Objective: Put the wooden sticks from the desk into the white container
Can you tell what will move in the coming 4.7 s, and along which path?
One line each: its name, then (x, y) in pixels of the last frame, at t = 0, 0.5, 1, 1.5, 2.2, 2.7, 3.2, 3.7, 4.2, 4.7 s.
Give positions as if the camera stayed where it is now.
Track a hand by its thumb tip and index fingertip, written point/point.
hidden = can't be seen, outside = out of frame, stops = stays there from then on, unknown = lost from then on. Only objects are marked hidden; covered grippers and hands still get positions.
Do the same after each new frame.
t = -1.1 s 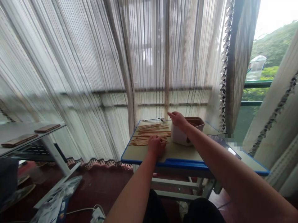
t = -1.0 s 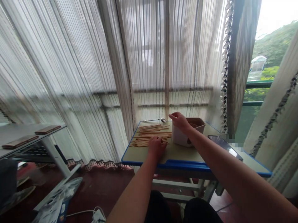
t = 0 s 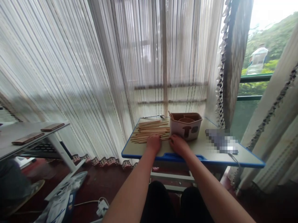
thin wooden stick: (157, 138) (158, 139) (159, 139) (168, 136) (175, 136) (176, 136) (176, 136) (181, 133) stops
right hand: (170, 141)/(169, 139) (170, 141)/(168, 139) (172, 140)/(170, 140) (181, 133)/(179, 132) (192, 132)/(192, 132) (192, 134)/(190, 133) (187, 134)/(187, 134) (177, 135)/(177, 136) (179, 135)/(178, 135) (177, 137)/(176, 136)

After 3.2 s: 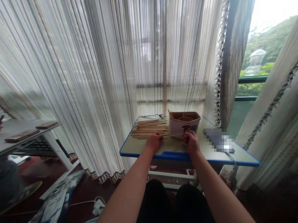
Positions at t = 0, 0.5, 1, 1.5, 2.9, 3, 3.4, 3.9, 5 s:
thin wooden stick: (174, 134) (179, 132) (180, 132) (178, 131) (178, 108) (177, 110) (172, 114) (171, 114) hidden
right hand: (186, 133)/(185, 133) (176, 134)/(175, 135) (178, 134)/(176, 134) (175, 136)/(174, 135) (179, 109)/(178, 112) (177, 111)/(177, 114) (172, 115)/(172, 117) (173, 116)/(171, 116) (171, 141)/(170, 141)

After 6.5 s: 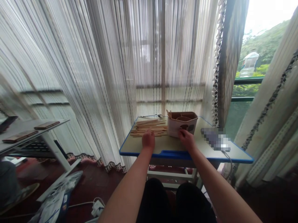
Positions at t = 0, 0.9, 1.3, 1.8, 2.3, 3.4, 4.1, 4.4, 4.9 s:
thin wooden stick: (177, 131) (177, 137) (177, 137) (177, 135) (184, 122) (181, 105) (170, 114) (169, 110) (170, 112)
left hand: (153, 132)/(152, 129) (157, 132)/(157, 133) (157, 131)/(156, 134) (159, 133)/(158, 136) (162, 136)/(160, 132) (163, 140)/(161, 138) (163, 140)/(160, 138) (163, 140)/(160, 138) (161, 139)/(159, 138)
right hand: (179, 133)/(178, 134) (173, 143)/(172, 141) (172, 143)/(172, 142) (172, 140)/(171, 140) (179, 133)/(177, 133) (174, 113)/(176, 118) (165, 116)/(169, 113) (167, 110)/(168, 113) (167, 112)/(170, 117)

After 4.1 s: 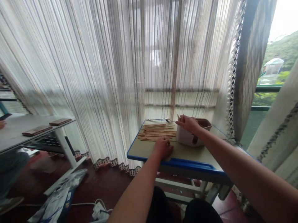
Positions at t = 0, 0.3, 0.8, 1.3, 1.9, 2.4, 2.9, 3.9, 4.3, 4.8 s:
thin wooden stick: hidden hidden hidden hidden (157, 141) (162, 142) (167, 141) (179, 138) stops
left hand: (173, 147)/(169, 144) (172, 146)/(169, 144) (170, 145)/(168, 144) (161, 142)/(162, 141) (164, 142)/(166, 142) (163, 142)/(163, 142) (164, 142)/(165, 140) (162, 136)/(163, 136) (163, 136)/(165, 142) (162, 136)/(163, 141)
right hand: (176, 122)/(180, 118) (178, 115)/(179, 118) (178, 117)/(181, 123) (179, 117)/(181, 120) (173, 137)/(171, 134) (175, 145)/(175, 143) (180, 141)/(179, 141) (196, 141)/(194, 139) stops

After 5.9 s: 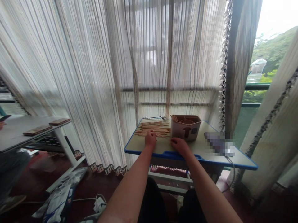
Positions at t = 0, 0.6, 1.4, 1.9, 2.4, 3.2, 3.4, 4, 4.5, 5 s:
thin wooden stick: (166, 138) (179, 114) (176, 116) hidden hidden hidden hidden hidden hidden hidden
left hand: (154, 132)/(153, 131) (165, 139)/(164, 133) (165, 138)/(160, 133) (163, 139)/(159, 133) (164, 139)/(157, 132) (163, 139)/(158, 132) (163, 139)/(158, 133) (163, 138)/(158, 133) (162, 137)/(159, 135) (161, 137)/(160, 137)
right hand: (172, 142)/(170, 141) (187, 115)/(185, 113) (176, 112)/(174, 111) (169, 115)/(171, 109) (171, 112)/(169, 115) (174, 114)/(175, 116) (175, 111)/(175, 112) (170, 119)/(177, 109) (173, 113)/(175, 116) (176, 135)/(174, 132)

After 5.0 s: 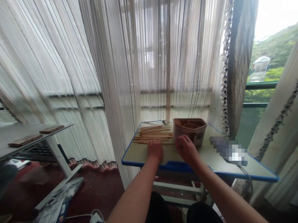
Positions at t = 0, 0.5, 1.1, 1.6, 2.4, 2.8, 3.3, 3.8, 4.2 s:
thin wooden stick: (159, 144) (164, 146) (174, 145) (174, 145) (176, 145) (176, 145) (175, 145) (175, 147) (174, 147)
left hand: (160, 144)/(160, 144) (164, 146)/(164, 147) (158, 145)/(158, 143) (157, 140)/(156, 140) (160, 141)/(155, 136) (159, 143)/(161, 141) stops
right hand: (177, 142)/(175, 139) (175, 150)/(174, 149) (190, 143)/(187, 145) (191, 144)/(188, 143) (192, 145)/(192, 144) (193, 146)/(193, 144) (194, 146)/(193, 144) (186, 147)/(185, 148) (181, 151)/(179, 152)

